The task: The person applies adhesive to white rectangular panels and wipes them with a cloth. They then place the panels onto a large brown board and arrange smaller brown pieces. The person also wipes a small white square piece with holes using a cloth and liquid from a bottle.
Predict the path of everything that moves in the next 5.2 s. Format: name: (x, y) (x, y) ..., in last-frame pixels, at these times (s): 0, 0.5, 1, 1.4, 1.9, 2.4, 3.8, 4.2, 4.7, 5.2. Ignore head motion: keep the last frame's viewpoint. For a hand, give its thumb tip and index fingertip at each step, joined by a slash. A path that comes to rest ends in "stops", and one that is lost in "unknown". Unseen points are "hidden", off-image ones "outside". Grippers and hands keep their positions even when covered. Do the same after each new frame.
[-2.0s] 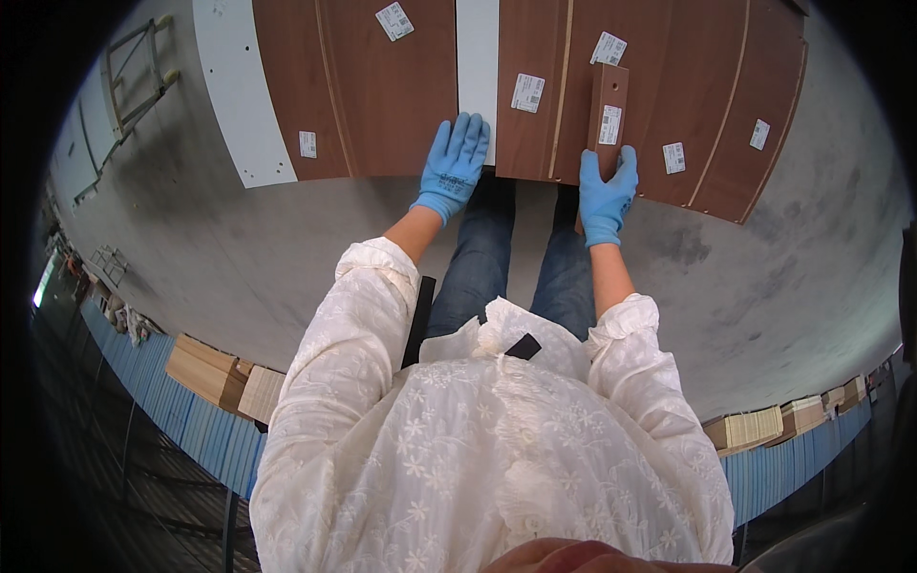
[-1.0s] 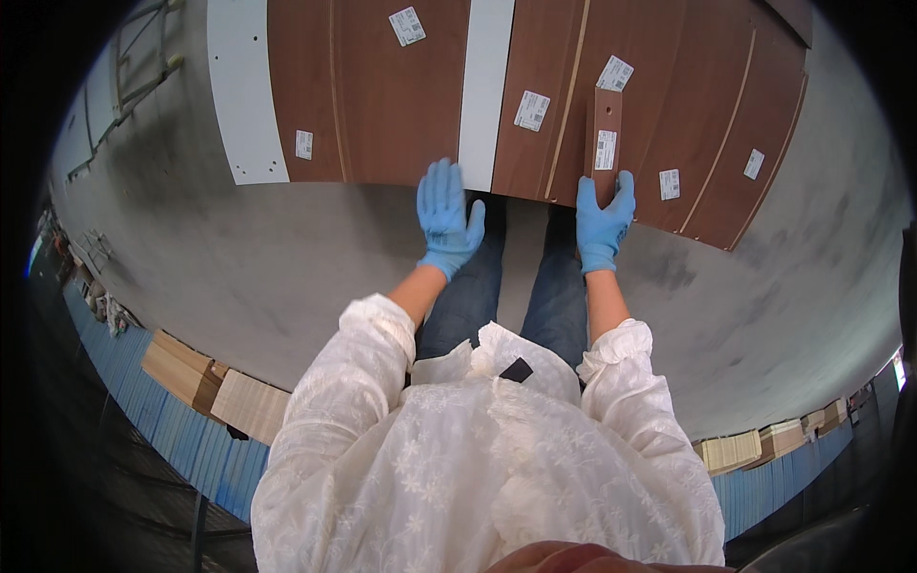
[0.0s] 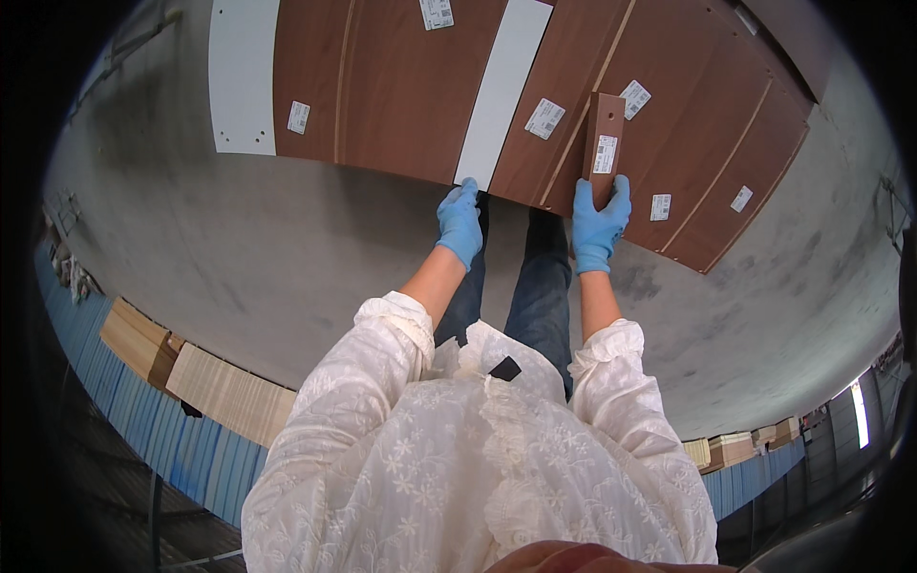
small brown wooden strip with hole and label: (602, 173) (601, 172) (603, 172) (603, 173) (605, 170) (610, 168) (609, 165) (627, 155) (613, 153) (613, 153)
left hand: (471, 179)/(470, 180) (473, 181)/(470, 178) (470, 178)/(472, 181) (467, 173)/(470, 181) (470, 169)/(474, 188) (477, 169)/(481, 185) (461, 162)/(469, 175) (466, 224)/(462, 221) (474, 240)/(468, 234) (431, 161)/(437, 161)
right hand: (581, 182)/(619, 177) (582, 181)/(620, 176) (581, 180)/(620, 175) (582, 180)/(620, 174) (586, 176)/(618, 172) (588, 172)/(624, 166) (589, 168)/(624, 164) (606, 162)/(643, 158) (466, 166)/(449, 134) (455, 149)/(445, 120)

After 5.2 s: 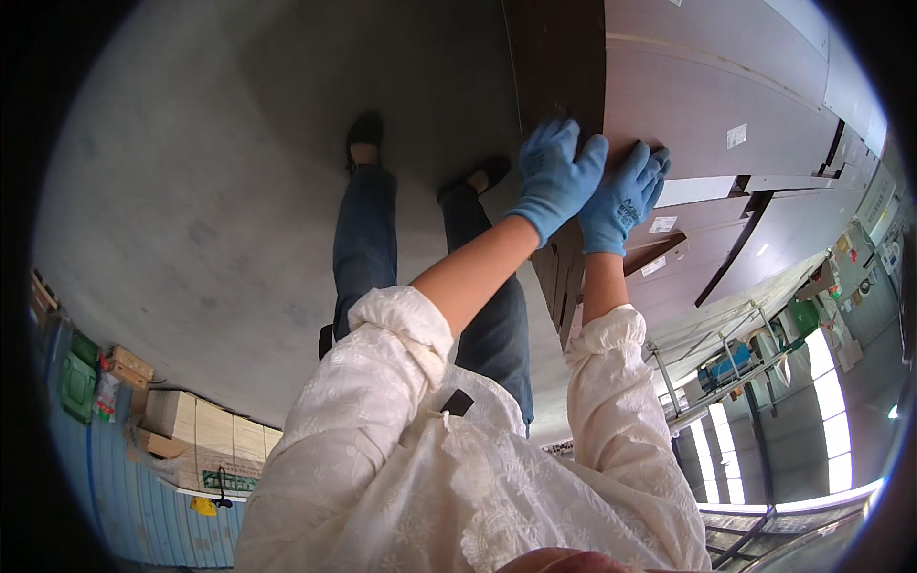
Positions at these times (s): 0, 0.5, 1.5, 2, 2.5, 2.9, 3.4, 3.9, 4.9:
small brown wooden strip with hole and label: (640, 259) (640, 259) (640, 259) (640, 259) (640, 259) (639, 263) (617, 255) (626, 258) outside
left hand: (595, 144)/(578, 138) (604, 137)/(590, 141) (605, 86)/(580, 83) (597, 36)/(583, 46) (590, 37)/(559, 38) (511, 173)/(500, 171) (568, 245)/(550, 236) (547, 265)/(534, 254) outside/(276, 45)
right hand: (598, 153)/(640, 144) (609, 154)/(636, 145) (588, 153)/(634, 145) (583, 157)/(632, 145) (581, 153)/(632, 140) (629, 242)/(662, 244) (598, 269)/(623, 277) (613, 280)/(634, 285) (312, 495)/(623, 279)

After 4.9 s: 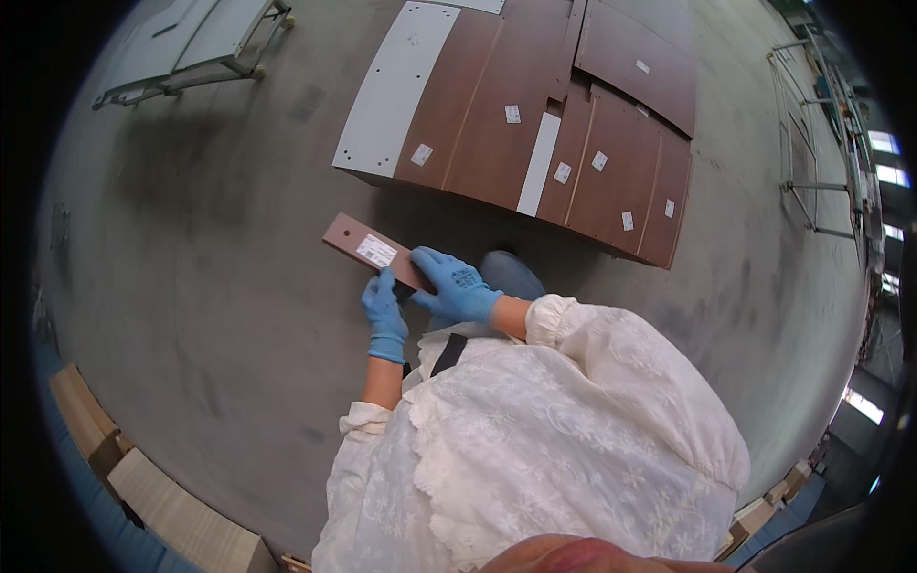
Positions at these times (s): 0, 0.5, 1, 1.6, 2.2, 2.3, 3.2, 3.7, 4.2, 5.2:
small brown wooden strip with hole and label: (390, 259) (267, 198) (207, 157) (328, 46) outside outside outside outside outside hidden
left hand: (386, 267)/(396, 269) (269, 212)/(277, 218) (196, 261)/(209, 266) (210, 75)/(213, 82) (249, 31)/(247, 41) (257, 15)/(254, 24) outside outside outside unknown
right hand: (419, 293)/(417, 255) (289, 233)/(291, 191) (220, 172)/(227, 145) (307, 60)/(333, 49) outside outside outside outside unknown

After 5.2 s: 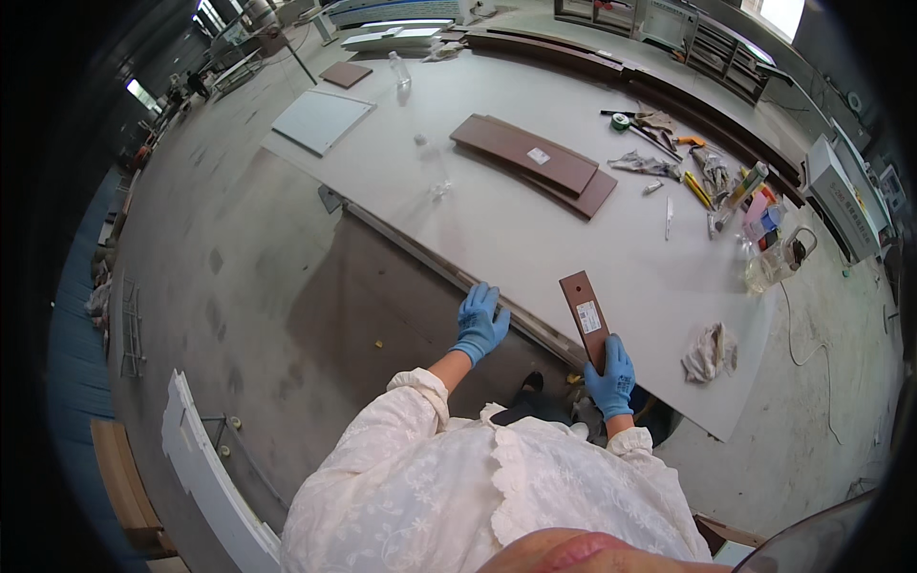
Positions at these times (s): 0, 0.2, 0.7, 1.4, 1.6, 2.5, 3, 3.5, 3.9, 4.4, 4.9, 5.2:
small brown wooden strip with hole and label: (590, 324) (603, 286) (607, 271) (553, 173) (551, 170) (548, 167) (550, 175) (552, 177) (558, 176) stops
left hand: (504, 311)/(494, 289) (511, 275)/(497, 250) (517, 237)/(502, 212) stops
right hand: (591, 364)/(610, 338) (603, 324)/(620, 300) (608, 305)/(626, 281) (569, 198)/(573, 172) (567, 192)/(569, 169) (555, 193)/(567, 162) (556, 202)/(566, 174) (557, 204)/(567, 177) (563, 199)/(571, 172) (563, 198)/(573, 174) (479, 256)/(483, 235) (382, 266)/(386, 246)

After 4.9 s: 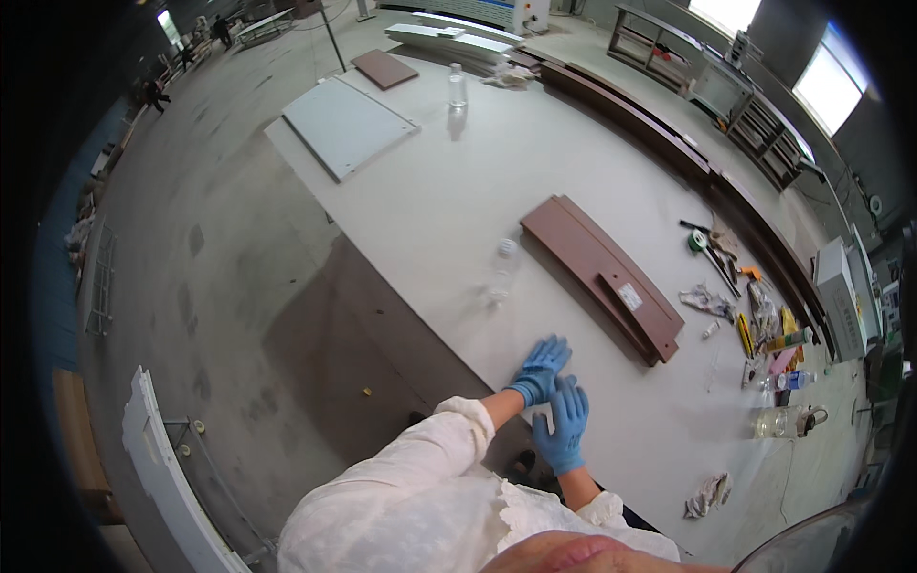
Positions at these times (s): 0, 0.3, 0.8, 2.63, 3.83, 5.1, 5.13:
left hand: (565, 378)/(565, 350) (416, 386)/(419, 379) (262, 303)/(265, 303) (246, 129)/(244, 133) (399, 21)/(408, 15) (440, 29)/(450, 29) (440, 28)/(449, 29)
right hand: (541, 410)/(552, 389) (420, 395)/(428, 370) (307, 275)/(307, 257) (289, 109)/(297, 111) (368, 39)/(374, 42) (401, 24)/(407, 23) (401, 24)/(407, 23)

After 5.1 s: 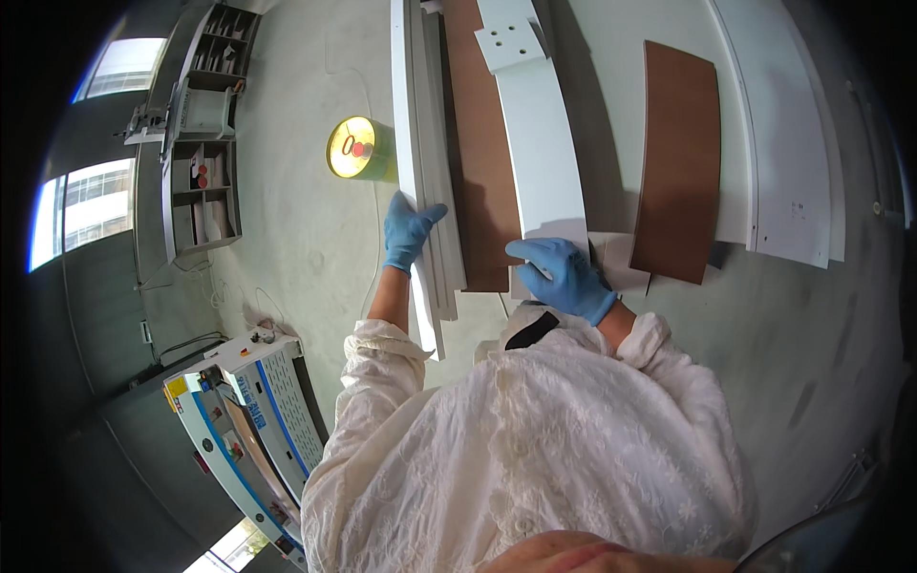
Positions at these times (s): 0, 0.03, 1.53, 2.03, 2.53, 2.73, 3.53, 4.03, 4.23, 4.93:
long narrow white panel: (405, 175) (404, 175) (426, 137) (430, 129) (428, 121) (427, 123) (429, 128) (426, 134) (424, 137) (427, 194)
left hand: (442, 208)/(423, 197) (442, 207)/(424, 198) (449, 209)/(419, 198) (458, 205)/(426, 191) (456, 204)/(424, 189) (457, 202)/(422, 185) (458, 190)/(407, 174) (448, 202)/(420, 189) (449, 200)/(419, 186) (524, 233)/(494, 191)
right hand: (530, 266)/(516, 250) (530, 265)/(516, 250) (524, 258)/(516, 251) (520, 258)/(514, 248) (520, 251)/(516, 248) (520, 251)/(516, 245) (596, 249)/(594, 236) (670, 274)/(670, 265) (678, 303)/(679, 291) (695, 259)/(685, 250)

